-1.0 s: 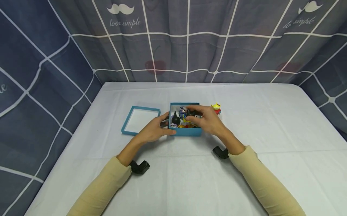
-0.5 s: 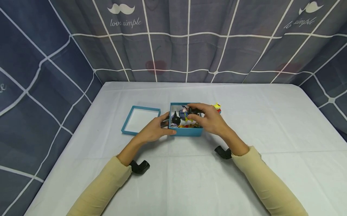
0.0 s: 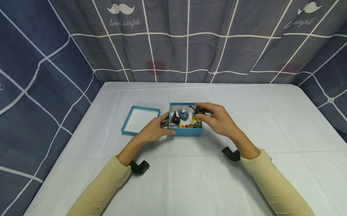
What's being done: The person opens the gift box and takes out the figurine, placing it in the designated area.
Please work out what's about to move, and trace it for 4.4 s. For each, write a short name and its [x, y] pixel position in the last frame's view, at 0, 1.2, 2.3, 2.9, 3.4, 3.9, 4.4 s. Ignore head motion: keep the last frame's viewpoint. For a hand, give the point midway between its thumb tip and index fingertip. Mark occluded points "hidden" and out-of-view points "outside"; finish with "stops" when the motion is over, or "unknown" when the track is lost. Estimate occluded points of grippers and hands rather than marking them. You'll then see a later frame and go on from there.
black-eared figurine with yellow base: [198, 112] [226, 105] [231, 108] [228, 112] stops
right hand: [194, 112] [225, 103] [233, 104] [229, 108] stops

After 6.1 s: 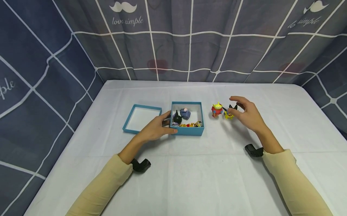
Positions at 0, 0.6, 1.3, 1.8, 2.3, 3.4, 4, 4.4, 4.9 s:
right hand: [228, 104] [216, 108] [195, 121] [192, 122] [189, 120] [189, 116] [191, 114] [192, 112] [195, 109]

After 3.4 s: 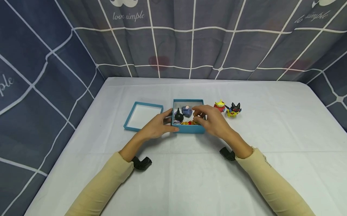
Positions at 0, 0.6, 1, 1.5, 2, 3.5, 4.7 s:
small red, yellow and white figurine: [197, 121] [198, 119] [197, 118] [199, 116] [208, 114] [249, 117] [246, 116]
right hand: [192, 115] [194, 112] [195, 111] [198, 108] [209, 106] [252, 109] [248, 106]

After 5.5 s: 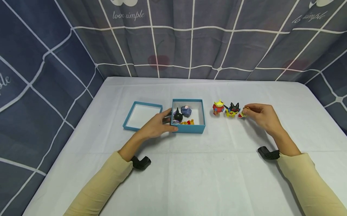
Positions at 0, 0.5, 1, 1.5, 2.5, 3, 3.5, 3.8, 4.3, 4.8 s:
right hand: [244, 108] [244, 107] [244, 108] [244, 108] [241, 98] [213, 108] [191, 115] [182, 114] [176, 111] [174, 112]

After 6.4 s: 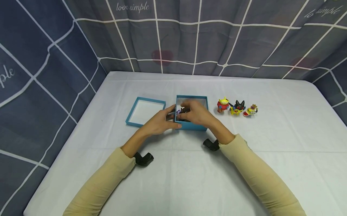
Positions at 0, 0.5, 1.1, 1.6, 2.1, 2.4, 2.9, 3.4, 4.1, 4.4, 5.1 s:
black and purple figurine with bow: [182, 113] [181, 112] [182, 111] [183, 109] [183, 108] [184, 107] [184, 106] [185, 105] [193, 105] [200, 107] [221, 109]
right hand: [177, 111] [177, 110] [177, 110] [178, 106] [179, 105] [179, 105] [180, 104] [181, 104] [189, 105] [197, 107] [219, 108]

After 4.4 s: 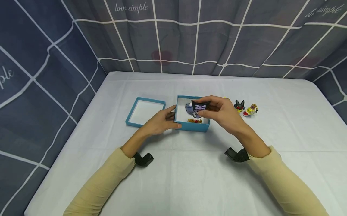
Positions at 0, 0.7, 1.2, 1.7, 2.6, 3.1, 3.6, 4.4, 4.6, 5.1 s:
black and purple figurine with bow: [200, 109] [221, 110] [224, 115] [224, 118] stops
right hand: [196, 108] [218, 109] [221, 114] [221, 119] [223, 119] [222, 119] [222, 119] [222, 114] stops

